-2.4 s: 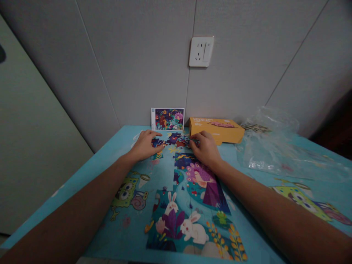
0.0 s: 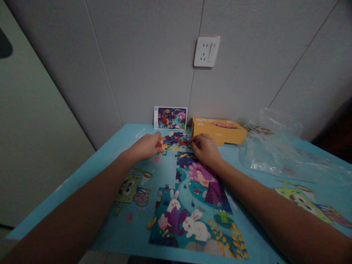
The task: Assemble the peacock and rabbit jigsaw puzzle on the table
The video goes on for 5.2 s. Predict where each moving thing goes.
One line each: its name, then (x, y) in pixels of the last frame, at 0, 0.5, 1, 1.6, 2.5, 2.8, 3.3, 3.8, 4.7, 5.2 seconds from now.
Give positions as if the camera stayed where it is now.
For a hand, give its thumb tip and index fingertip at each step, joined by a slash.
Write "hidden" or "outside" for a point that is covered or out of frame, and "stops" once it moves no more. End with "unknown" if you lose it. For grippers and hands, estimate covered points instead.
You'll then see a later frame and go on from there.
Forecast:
teal and orange puzzle piece: (162, 146) (162, 144) (161, 144) (160, 145) (144, 136) (141, 151) hidden hidden hidden hidden
purple puzzle piece with orange and pink marks: hidden hidden hidden hidden hidden hidden hidden hidden (163, 140) (174, 148)
left hand: (162, 150)/(160, 144) (159, 140)/(161, 138) (157, 140)/(160, 139) (154, 141)/(158, 140) (139, 133)/(142, 133) (143, 141)/(146, 142) (155, 147)/(144, 144) (156, 145)/(148, 146) (172, 146)/(169, 135) (178, 155)/(181, 142)
right hand: (193, 143)/(191, 142) (193, 143)/(191, 143) (193, 144)/(191, 143) (194, 144)/(192, 143) (194, 144)/(191, 144) (194, 144)/(192, 144) (193, 145)/(191, 145) (193, 145)/(191, 145) (188, 142)/(187, 144) (182, 149)/(183, 152)

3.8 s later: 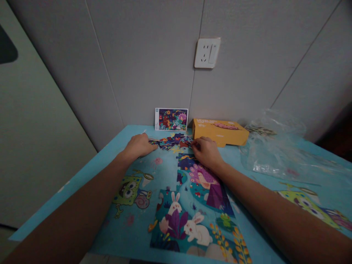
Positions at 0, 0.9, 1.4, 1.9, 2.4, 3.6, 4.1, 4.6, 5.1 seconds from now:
purple puzzle piece with orange and pink marks: hidden (164, 141) (176, 149) (173, 155) (172, 168) (173, 164) (173, 165) (171, 167) (170, 167)
left hand: (157, 145)/(149, 147) (173, 147)/(170, 136) (179, 156)/(182, 143) (176, 149)/(175, 150) (176, 161)/(173, 162) (174, 170)/(176, 163) (173, 171)/(175, 164) (172, 171)/(174, 165) (175, 153)/(167, 156)
right hand: (194, 146)/(192, 145) (189, 142)/(188, 145) (184, 150)/(184, 153) (182, 154)/(186, 160) (185, 152)/(188, 157) (178, 166)/(183, 163) (178, 167)/(181, 163) (179, 169)/(185, 172) (182, 162)/(186, 167)

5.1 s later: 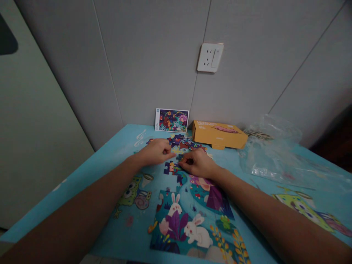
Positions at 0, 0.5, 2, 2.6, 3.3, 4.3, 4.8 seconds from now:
blue and green puzzle piece: hidden hidden (177, 152) (200, 148) hidden hidden hidden
dark multicolored puzzle piece: hidden hidden hidden (173, 141) (179, 142) (197, 149) hidden
dark red puzzle piece: hidden hidden hidden hidden hidden (175, 147) (181, 143)
left hand: (174, 157)/(167, 159) (158, 146)/(154, 141) (181, 156)/(189, 138) (171, 145)/(176, 137) (172, 143)/(172, 142) (172, 145)/(171, 143) (174, 142)/(173, 139)
right hand: (181, 165)/(185, 170) (187, 156)/(189, 160) (186, 148)/(189, 149) (196, 149)/(201, 148) (191, 148)/(190, 146) (199, 153)/(199, 150) (188, 152)/(188, 149)

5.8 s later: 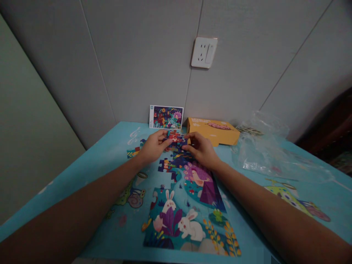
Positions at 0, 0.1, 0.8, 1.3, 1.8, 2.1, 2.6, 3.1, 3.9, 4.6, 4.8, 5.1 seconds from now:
red and blue puzzle piece: (176, 138) (179, 141) (179, 147) (199, 140) (195, 143) (195, 143) hidden hidden hidden hidden hidden hidden
dark blue patterned puzzle piece: hidden hidden hidden hidden hidden hidden (158, 141) (160, 141) (196, 137) (194, 143) hidden hidden
left hand: (174, 140)/(173, 136) (179, 145)/(178, 140) (176, 150)/(179, 146) (147, 135)/(152, 130) (164, 144)/(157, 138) (160, 142)/(158, 140) (163, 145)/(159, 137) (163, 146)/(162, 134) (155, 137)/(158, 129) (161, 145)/(158, 141) (162, 144)/(157, 136) (157, 135)/(154, 141)
right hand: (183, 145)/(186, 139) (179, 149)/(185, 137) (179, 148)/(181, 151) (202, 138)/(201, 138) (198, 139)/(199, 142) (200, 137)/(203, 140) (193, 137)/(193, 138) (192, 138)/(191, 139) (202, 135)/(201, 139) (198, 138)/(198, 140) (195, 139)/(196, 141) (194, 140)/(195, 141)

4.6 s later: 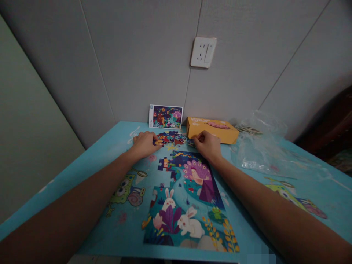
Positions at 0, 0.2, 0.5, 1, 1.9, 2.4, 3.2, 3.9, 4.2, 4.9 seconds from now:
purple and yellow puzzle piece: (158, 142) (158, 141) (156, 138) (177, 148) (181, 151) (181, 157) stops
plain purple puzzle piece: hidden hidden hidden hidden (154, 132) (174, 141) hidden hidden hidden hidden
left hand: (161, 145)/(157, 141) (161, 144)/(157, 135) (157, 134)/(153, 141) (176, 149)/(176, 152) (151, 130)/(147, 131) (172, 141)/(171, 139) (162, 143)/(157, 138) (173, 147)/(172, 143) (165, 141)/(165, 134) (168, 145)/(160, 144)
right hand: (197, 138)/(198, 140) (194, 139)/(195, 140) (194, 140)/(195, 141) (176, 150)/(173, 144) (183, 148)/(174, 146) (185, 148)/(173, 137) (185, 147)/(178, 136) (178, 151)/(175, 141) (185, 145)/(182, 139) (183, 146)/(180, 143)

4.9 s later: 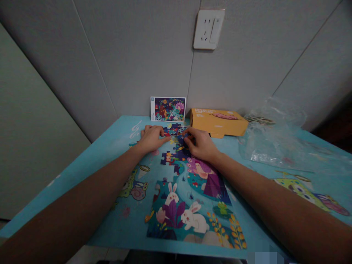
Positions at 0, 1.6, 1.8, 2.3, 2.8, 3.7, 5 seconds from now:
red and teal puzzle piece: (168, 134) hidden (169, 134) (169, 126) (183, 138) (153, 130) hidden
right hand: (186, 139)/(183, 136) (185, 136)/(179, 135) (185, 137)/(179, 136) (186, 137)/(182, 137) (186, 138)/(181, 129) (191, 132)/(186, 127) (187, 138)/(186, 139)

